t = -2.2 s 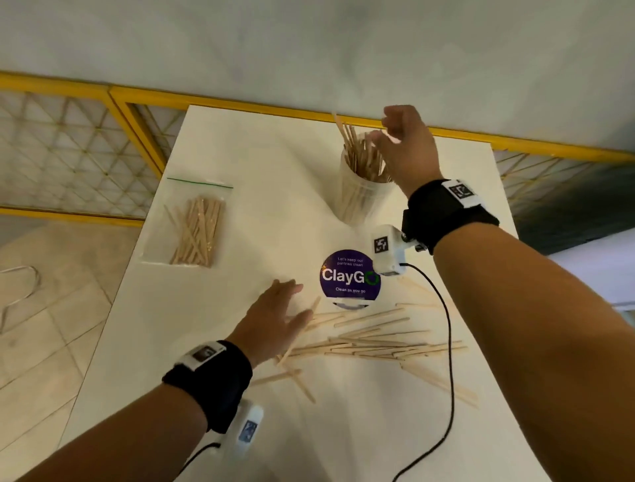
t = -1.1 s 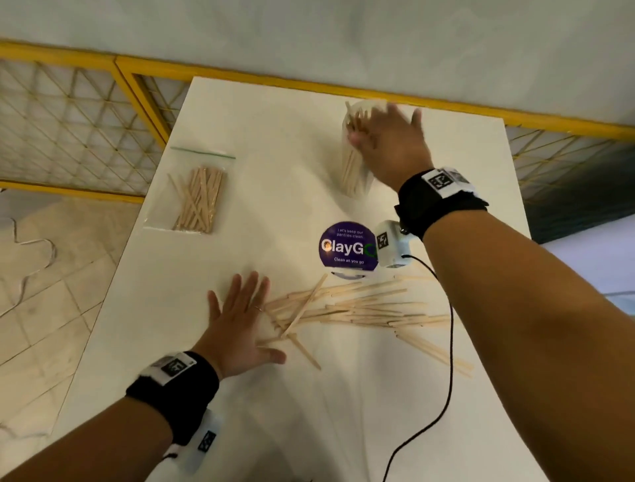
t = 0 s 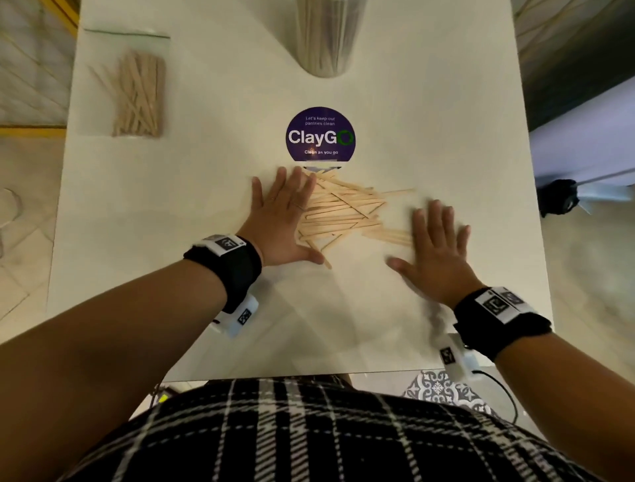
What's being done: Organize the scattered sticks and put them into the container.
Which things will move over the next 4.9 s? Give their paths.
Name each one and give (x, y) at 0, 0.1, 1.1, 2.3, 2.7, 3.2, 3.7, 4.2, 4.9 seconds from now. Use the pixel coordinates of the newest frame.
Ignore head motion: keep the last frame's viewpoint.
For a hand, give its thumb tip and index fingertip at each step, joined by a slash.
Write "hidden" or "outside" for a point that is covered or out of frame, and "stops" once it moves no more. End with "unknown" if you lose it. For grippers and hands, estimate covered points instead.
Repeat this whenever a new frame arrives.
bunch of wooden sticks: (339, 211) (349, 212) (333, 223) (319, 227) (320, 236) (327, 181) (372, 15) outside outside
clear zip plastic bag: (127, 84) (127, 84) (127, 84) (127, 84) (127, 84) (127, 84) (127, 84) (127, 84) (231, 123)
left hand: (326, 260)/(310, 175) (332, 259)/(320, 179) (322, 256)/(319, 215) (315, 231)/(304, 214) (310, 232)/(308, 219) (337, 101)/(339, 139) (304, 74)/(356, 85) (186, 69)/(177, 71) (255, 191)/(247, 155)
right hand: (387, 259)/(417, 213) (360, 257)/(387, 207) (332, 245)/(342, 194) (324, 233)/(340, 226) (340, 245)/(341, 238) (330, 192)/(324, 181) outside outside outside

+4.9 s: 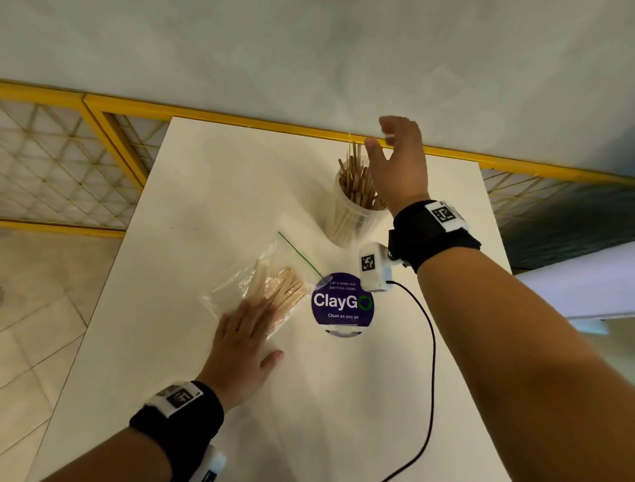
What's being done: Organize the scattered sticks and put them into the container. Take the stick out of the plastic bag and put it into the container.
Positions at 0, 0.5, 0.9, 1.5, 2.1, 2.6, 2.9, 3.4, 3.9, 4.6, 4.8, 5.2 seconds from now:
clear zip plastic bag: (263, 286) (261, 286) (261, 287) (257, 330) (278, 367) (349, 376) (379, 350) (339, 297) (367, 368) (321, 352) (312, 343) (316, 312)
bunch of wooden sticks: hidden hidden hidden hidden hidden hidden hidden hidden hidden (297, 342) (295, 334) (324, 302)
left hand: (279, 357)/(273, 314) (278, 358)/(270, 313) (278, 359)/(270, 313) (306, 364)/(300, 339) (318, 408)/(318, 412) (313, 350)/(308, 352) (301, 333)/(307, 339) (267, 351)/(296, 290) (304, 387)/(334, 367) (310, 378)/(316, 363) (298, 365)/(304, 351) (301, 328)/(304, 322)
right hand: (372, 138)/(379, 122) (341, 190)/(345, 180) (345, 186)/(355, 173) (342, 329)/(335, 341) (345, 401)/(346, 402) (400, 378)/(408, 402) (417, 327)/(432, 339) (484, 360)/(491, 380) (438, 459)/(409, 377) (333, 366)/(329, 356) (337, 363)/(319, 353) (346, 337)/(333, 315)

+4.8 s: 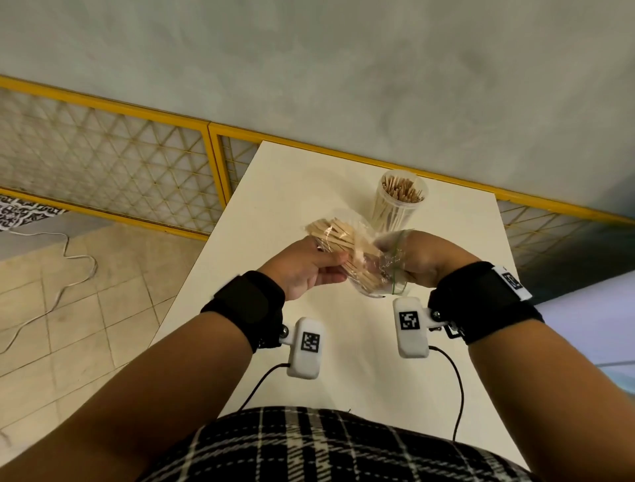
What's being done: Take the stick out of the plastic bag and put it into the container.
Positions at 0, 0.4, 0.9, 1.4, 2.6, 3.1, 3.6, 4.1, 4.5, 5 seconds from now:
clear zip plastic bag: (357, 253) (359, 244) (342, 215) (326, 204) (316, 217) (308, 215) (298, 216) (286, 224) (266, 229) (250, 228)
bunch of wooden sticks: (347, 245) (364, 246) (389, 233) (449, 159) (393, 187) hidden hidden hidden hidden hidden
small bunch of wooden sticks: hidden hidden (325, 220) (311, 212) (302, 223) (293, 221) (283, 224) (271, 233) (251, 234) (236, 232)
single wooden stick: hidden hidden hidden hidden (324, 191) (324, 191) (324, 191) (324, 191) (324, 191) (313, 203)
left hand: (350, 255)/(353, 248) (351, 243)/(353, 241) (333, 216)/(336, 218) (313, 209)/(318, 206) (304, 221)/(310, 217) (294, 221)/(302, 217) (285, 221)/(290, 219) (274, 228)/(277, 227) (253, 230)/(257, 229) (242, 226)/(242, 230)
right hand: (371, 269)/(360, 264) (377, 265)/(369, 256) (388, 250)/(387, 249) (429, 169)/(433, 171) (407, 167)/(397, 169) (390, 187)/(404, 170) (377, 193)/(385, 182) (343, 286)/(345, 288) (331, 218)/(323, 200) (316, 201)/(320, 199)

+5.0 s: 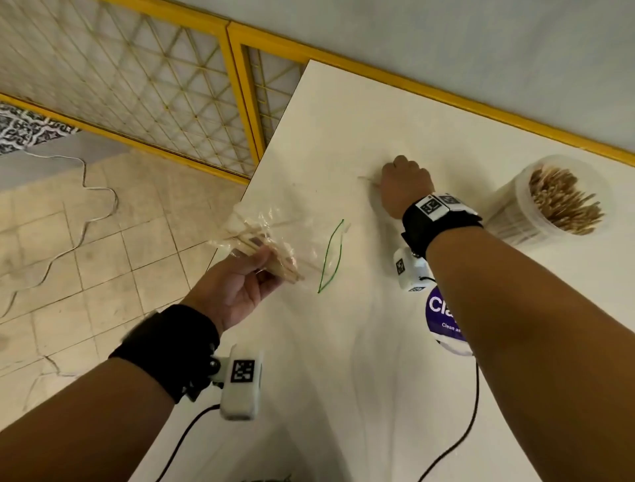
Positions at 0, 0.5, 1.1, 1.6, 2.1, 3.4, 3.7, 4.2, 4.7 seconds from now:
clear zip plastic bag: (286, 244) (303, 228) (412, 266) (460, 336) (422, 260) (379, 315) (385, 316) (393, 314) (402, 357)
small bunch of wooden sticks: (263, 250) (273, 243) (391, 285) (454, 310) (551, 320) hidden hidden hidden hidden
single wooden stick: (380, 181) (423, 236) hidden hidden hidden hidden hidden hidden hidden
left hand: (273, 248)/(272, 240) (284, 242)/(287, 213) (412, 320)/(440, 293) (458, 321)/(482, 354) (388, 251)/(386, 244) (370, 352)/(355, 294) (368, 357)/(354, 290) (367, 355)/(343, 290) (383, 376)/(376, 312)
right hand: (386, 181)/(392, 176) (422, 251)/(405, 246) (441, 310)/(428, 318) (445, 376)/(439, 381) (538, 336)/(547, 350) (597, 185)/(578, 162) (521, 216)/(539, 180) (447, 297)/(441, 314) (441, 316)/(450, 297)

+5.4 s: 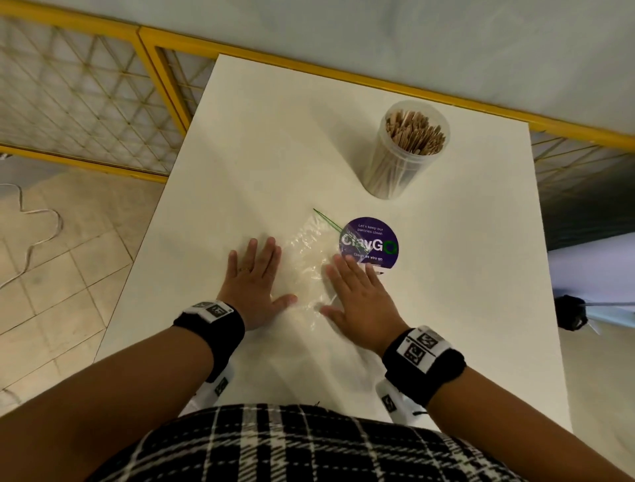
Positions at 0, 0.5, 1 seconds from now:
clear zip plastic bag: (316, 258) (314, 259) (255, 184)
left hand: (297, 294)/(277, 246) (276, 310)/(277, 276) (234, 229)/(228, 198)
right hand: (321, 303)/(330, 265) (336, 281)/(353, 240) (250, 253)/(263, 219)

